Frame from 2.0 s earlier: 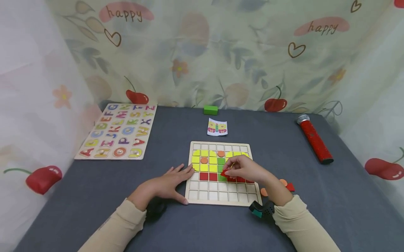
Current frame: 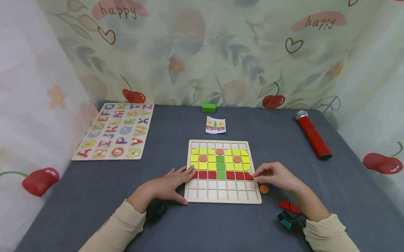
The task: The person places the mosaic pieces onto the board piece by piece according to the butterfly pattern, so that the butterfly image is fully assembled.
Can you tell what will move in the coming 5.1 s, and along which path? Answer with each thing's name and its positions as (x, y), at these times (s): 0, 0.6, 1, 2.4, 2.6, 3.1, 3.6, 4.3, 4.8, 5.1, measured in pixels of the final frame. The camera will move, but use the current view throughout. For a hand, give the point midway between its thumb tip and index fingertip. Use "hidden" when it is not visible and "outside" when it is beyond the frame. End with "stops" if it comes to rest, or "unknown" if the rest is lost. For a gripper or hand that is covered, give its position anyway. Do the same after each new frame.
red quarter-circle tile: (280, 186) (280, 185) (280, 184) (229, 178) (216, 180) (195, 183) stops
right hand: (252, 177) (277, 184) (275, 184) (226, 176) (214, 177) (195, 179) (194, 179) (207, 180) (247, 177) (269, 171)

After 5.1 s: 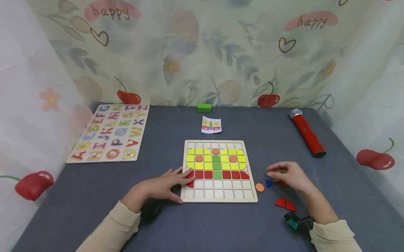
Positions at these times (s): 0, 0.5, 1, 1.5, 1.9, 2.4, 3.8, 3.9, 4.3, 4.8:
orange round tile: (277, 177) (277, 177) (273, 173) (243, 167) (222, 172) (201, 182) stops
right hand: (264, 170) (273, 173) (268, 169) (240, 164) (220, 169) (201, 178) (239, 172) (246, 172) (268, 187) (273, 199)

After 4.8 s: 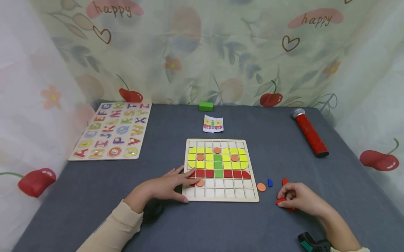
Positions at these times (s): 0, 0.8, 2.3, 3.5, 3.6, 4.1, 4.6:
red quarter-circle tile: (281, 202) (280, 200) (209, 182) stops
right hand: (274, 199) (275, 198) (210, 177) (225, 173) (235, 173) (266, 177) (265, 180)

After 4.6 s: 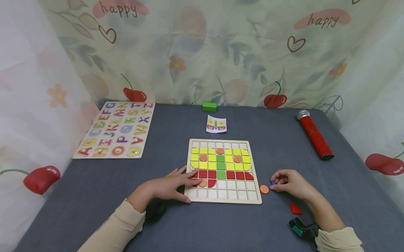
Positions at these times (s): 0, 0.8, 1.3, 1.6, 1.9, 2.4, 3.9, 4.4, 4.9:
blue semicircle tile: (273, 183) (239, 180) (221, 182) stops
red quarter-circle tile: (289, 185) (289, 185) (289, 185) (289, 185) (289, 185) hidden (285, 181) (257, 176) (233, 183)
right hand: (268, 182) (239, 178) (221, 180) (220, 181) (220, 181) (246, 169) (279, 179) (253, 172) (232, 179)

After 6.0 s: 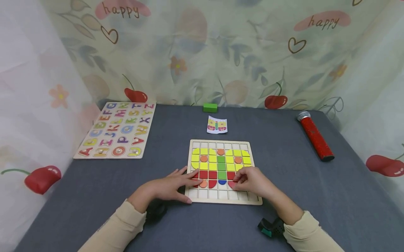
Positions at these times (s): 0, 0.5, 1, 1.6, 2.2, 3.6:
orange round tile: hidden hidden (265, 189) (257, 183) (242, 185) (242, 185)
right hand: (232, 184) (239, 181) (261, 184) (254, 180) (240, 182) (285, 202)

